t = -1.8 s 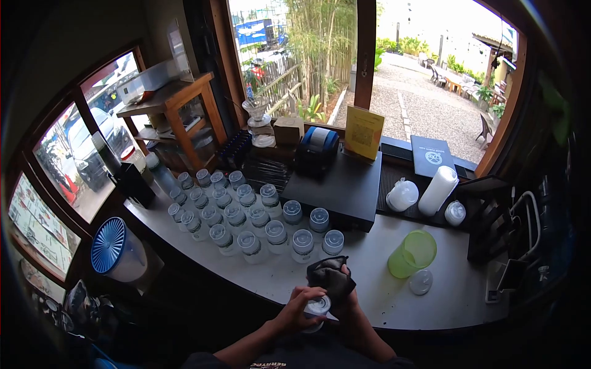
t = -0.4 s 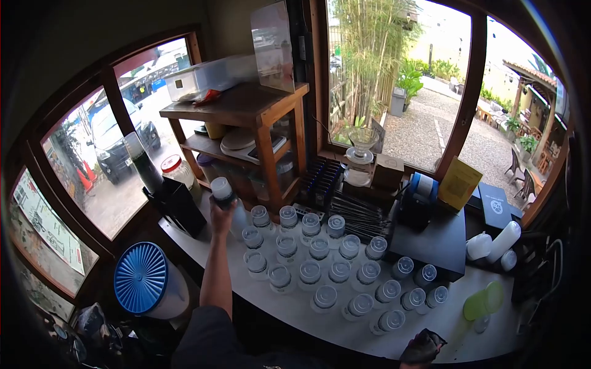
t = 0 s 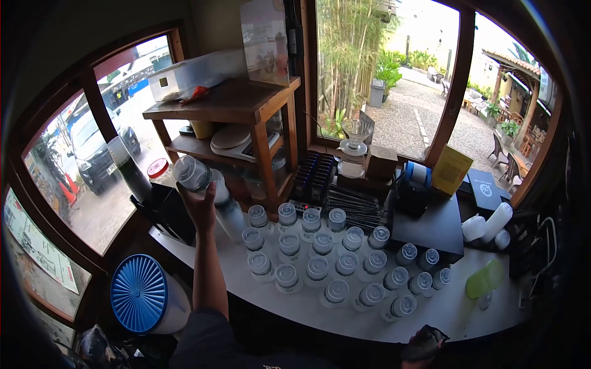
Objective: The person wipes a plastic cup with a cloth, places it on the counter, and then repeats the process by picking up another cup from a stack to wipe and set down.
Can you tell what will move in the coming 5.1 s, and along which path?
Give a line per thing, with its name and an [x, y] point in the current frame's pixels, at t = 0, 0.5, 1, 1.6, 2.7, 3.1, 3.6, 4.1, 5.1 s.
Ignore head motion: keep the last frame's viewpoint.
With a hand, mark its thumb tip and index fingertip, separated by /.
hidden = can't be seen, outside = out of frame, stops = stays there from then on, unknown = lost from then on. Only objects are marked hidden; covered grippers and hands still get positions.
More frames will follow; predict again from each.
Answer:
dark wiping cloth: [425, 343] [417, 331] [433, 338] [479, 327] [475, 322] [477, 321] [478, 315] stops
clear plastic cup: [192, 175] [403, 333] [434, 350] [489, 311] stops
left hand: [213, 183]/[187, 171] [387, 354]/[399, 320] [416, 359]/[416, 344] [466, 327]/[466, 304] [469, 324]/[459, 305] [470, 321]/[464, 302] [468, 326]/[465, 304] [472, 322]/[464, 301] [470, 319]/[466, 296]
right hand: [441, 337]/[434, 330] [428, 340]/[424, 315] [443, 325]/[428, 324] [479, 329]/[484, 308] [478, 317]/[479, 300] [473, 325]/[484, 304] [477, 322]/[470, 311] stops

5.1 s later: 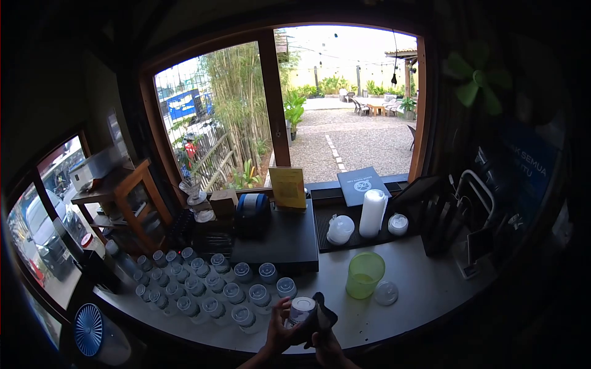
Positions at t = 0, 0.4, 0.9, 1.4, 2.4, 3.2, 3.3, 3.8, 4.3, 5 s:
dark wiping cloth: [320, 318] [328, 312] [325, 313] [313, 320] [301, 330] [310, 314] [305, 321] [309, 325] [307, 316] [316, 322]
clear plastic cup: [301, 313] [309, 325] [309, 326] [299, 322] [291, 320] [297, 332] [284, 323] [288, 325] [292, 324] [294, 323]
left hand: [307, 324]/[290, 301] [318, 338]/[305, 310] [318, 340]/[304, 315] [309, 333]/[296, 311] [300, 324]/[288, 306] [306, 343]/[289, 318] [294, 329]/[275, 310] [298, 333]/[282, 309] [302, 328]/[287, 307] [299, 325]/[292, 307]
right hand: [316, 330]/[315, 315] [320, 323]/[318, 319] [323, 320]/[316, 318] [305, 330]/[315, 308] [306, 332]/[298, 318] [313, 322]/[307, 323] [303, 329]/[297, 327] [301, 334]/[296, 326] [306, 326]/[299, 321] [313, 322]/[307, 328]

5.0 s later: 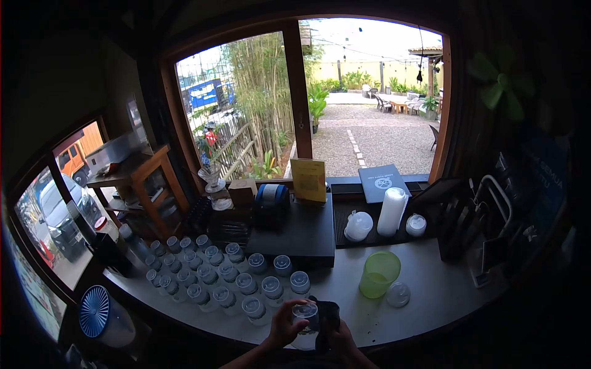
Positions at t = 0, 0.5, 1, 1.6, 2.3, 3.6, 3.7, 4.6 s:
dark wiping cloth: [327, 319] [359, 324] [350, 322] [290, 311] [221, 312] [165, 318] [169, 319] [194, 351]
clear plastic cup: hidden hidden [135, 228] [119, 229] [97, 215] hidden hidden [160, 360]
left hand: [310, 322]/[304, 302] [317, 319]/[310, 303] [295, 317]/[284, 301] [130, 239]/[114, 235] [109, 222]/[103, 215] [153, 326]/[163, 316] [157, 330]/[163, 316] [179, 351]/[222, 362]
right hand: [324, 319]/[317, 325] [361, 324]/[360, 324] [351, 325]/[354, 318] [289, 317]/[298, 305] [216, 316]/[231, 309] [164, 314]/[167, 309] [167, 316]/[170, 311] [189, 355]/[192, 343]

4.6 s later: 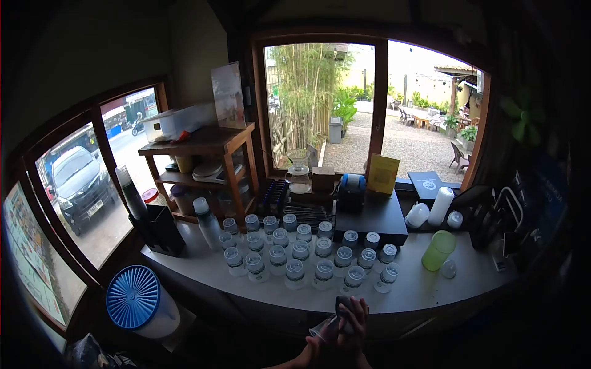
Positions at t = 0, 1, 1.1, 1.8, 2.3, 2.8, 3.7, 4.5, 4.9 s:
dark wiping cloth: [344, 314] [363, 325] [356, 335] [326, 302] [348, 273] [342, 268] [433, 277] [422, 257] [431, 275]
clear plastic cup: [326, 330] [352, 348] [348, 330] [325, 309] [320, 272] [321, 279] [423, 275] [403, 248] [403, 248]
left hand: [308, 324]/[346, 327] [301, 330]/[361, 333] [295, 321]/[352, 317] [329, 341]/[342, 315] [297, 275]/[329, 266] [288, 272]/[323, 272] [402, 292]/[397, 290] [385, 299]/[386, 297] [245, 221]/[249, 219]
right hand: [339, 320]/[341, 305] [385, 335]/[367, 327] [373, 333]/[354, 325] [328, 295]/[328, 300] [349, 283]/[343, 274] [359, 290]/[332, 280] [413, 280]/[427, 272] [421, 258]/[417, 259] [441, 270]/[438, 270]

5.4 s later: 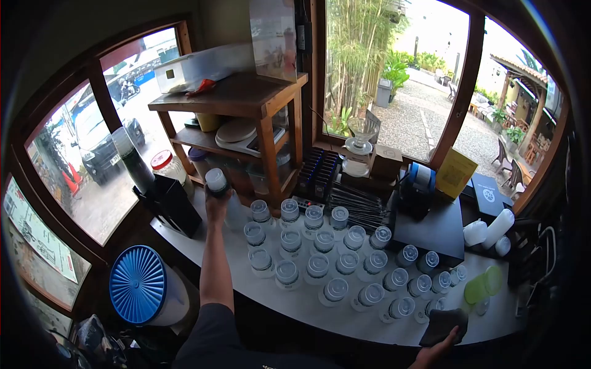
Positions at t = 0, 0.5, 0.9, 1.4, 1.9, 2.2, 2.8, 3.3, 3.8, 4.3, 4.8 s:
dark wiping cloth: [443, 327] [444, 321] [417, 317] [441, 326] [458, 330] [466, 325] [466, 332] [474, 327] [488, 321] [495, 319] [477, 318]
clear plastic cup: [217, 184] [187, 156] [398, 305] [428, 336] [441, 314] [447, 325] [450, 316] [466, 317] [475, 317] [474, 329] [460, 326]
left hand: [231, 191]/[214, 180] [205, 159]/[174, 151] [395, 326]/[398, 300] [425, 352]/[433, 324] [444, 328]/[433, 311] [446, 337]/[443, 318] [456, 330]/[442, 312] [476, 331]/[465, 309] [477, 335]/[475, 311] [473, 344]/[474, 318] [463, 340]/[464, 317]
right hand: [458, 327]/[453, 321] [460, 325]/[459, 316] [408, 342]/[427, 304] [448, 316]/[437, 316] [448, 341]/[461, 326] [460, 337]/[458, 317] [456, 349]/[471, 323] [467, 342]/[475, 318] [477, 339]/[486, 315] [494, 332]/[494, 308] [468, 333]/[471, 318]

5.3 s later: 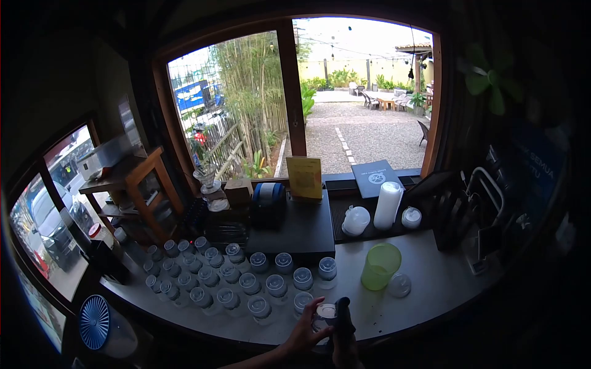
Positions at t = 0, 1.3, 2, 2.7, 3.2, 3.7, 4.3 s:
dark wiping cloth: [344, 323] [370, 316] [356, 307] [274, 318] [227, 305] [206, 308] [273, 313]
clear plastic cup: [325, 316] [335, 296] stops
clear plastic cup: hidden hidden [118, 231] [113, 229] [129, 248] [184, 312] [245, 317]
left hand: [335, 329]/[325, 303] [357, 314]/[344, 293] [134, 257]/[122, 254] [118, 231]/[109, 225] [136, 266]/[124, 241] [197, 327]/[211, 304] [251, 331]/[263, 304]
right hand: [346, 327]/[341, 316] [376, 319]/[371, 311] [367, 309]/[368, 300] [276, 321]/[288, 311] [226, 312]/[239, 301] [201, 304]/[211, 295] [274, 312]/[274, 302]

